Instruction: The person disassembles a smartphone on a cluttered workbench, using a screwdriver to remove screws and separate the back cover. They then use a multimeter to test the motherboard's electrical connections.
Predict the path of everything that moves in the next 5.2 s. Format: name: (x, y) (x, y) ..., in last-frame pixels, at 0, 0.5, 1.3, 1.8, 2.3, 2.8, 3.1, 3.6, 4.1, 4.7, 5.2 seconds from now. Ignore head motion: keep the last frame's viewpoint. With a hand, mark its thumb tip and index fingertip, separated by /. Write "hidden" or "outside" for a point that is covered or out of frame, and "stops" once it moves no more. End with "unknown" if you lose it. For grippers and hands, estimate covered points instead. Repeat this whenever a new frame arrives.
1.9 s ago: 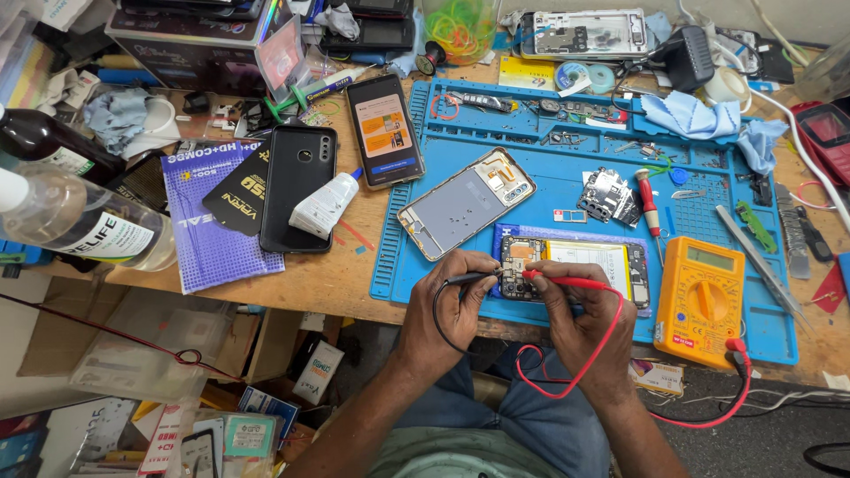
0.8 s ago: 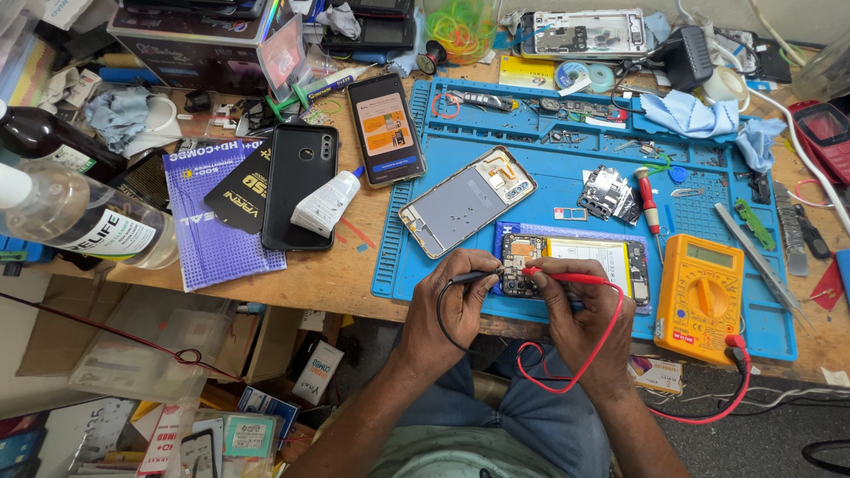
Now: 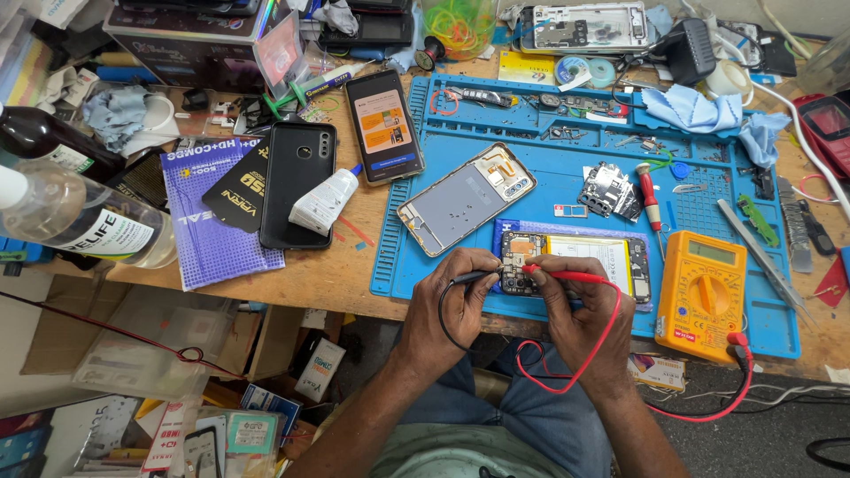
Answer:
red multimeter probe: (560, 275) (560, 275) (560, 276) (561, 275) (562, 276) (552, 279) (553, 277) (554, 279) (548, 295) (549, 303) (549, 304)
right hand: (539, 276)/(545, 263) (539, 277)/(545, 264) (536, 277)/(543, 265) (535, 277)/(542, 263) (537, 276)/(544, 263) (531, 281)/(537, 268) (532, 281)/(536, 269) (535, 282)/(539, 269) (527, 290)/(534, 279) (525, 297)/(533, 288) (524, 296)/(532, 288)

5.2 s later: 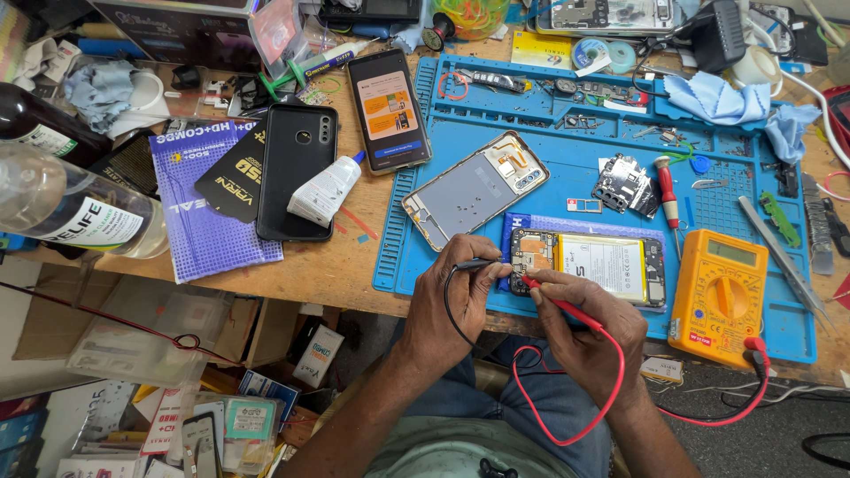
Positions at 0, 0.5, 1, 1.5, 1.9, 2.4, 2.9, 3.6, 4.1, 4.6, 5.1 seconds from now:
red multimeter probe: (562, 304) (564, 300) (564, 295) (571, 285) (570, 286) (573, 286) (568, 295) (565, 301) (568, 296) stops

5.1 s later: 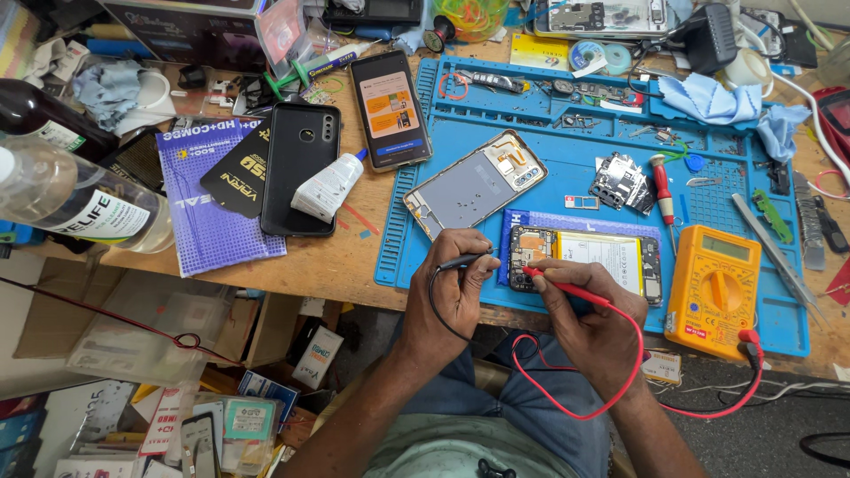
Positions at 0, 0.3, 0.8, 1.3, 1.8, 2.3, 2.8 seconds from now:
left hand: (486, 256)/(482, 248) (488, 255)/(485, 249) (498, 258)/(492, 255) (501, 269)/(494, 262) stops

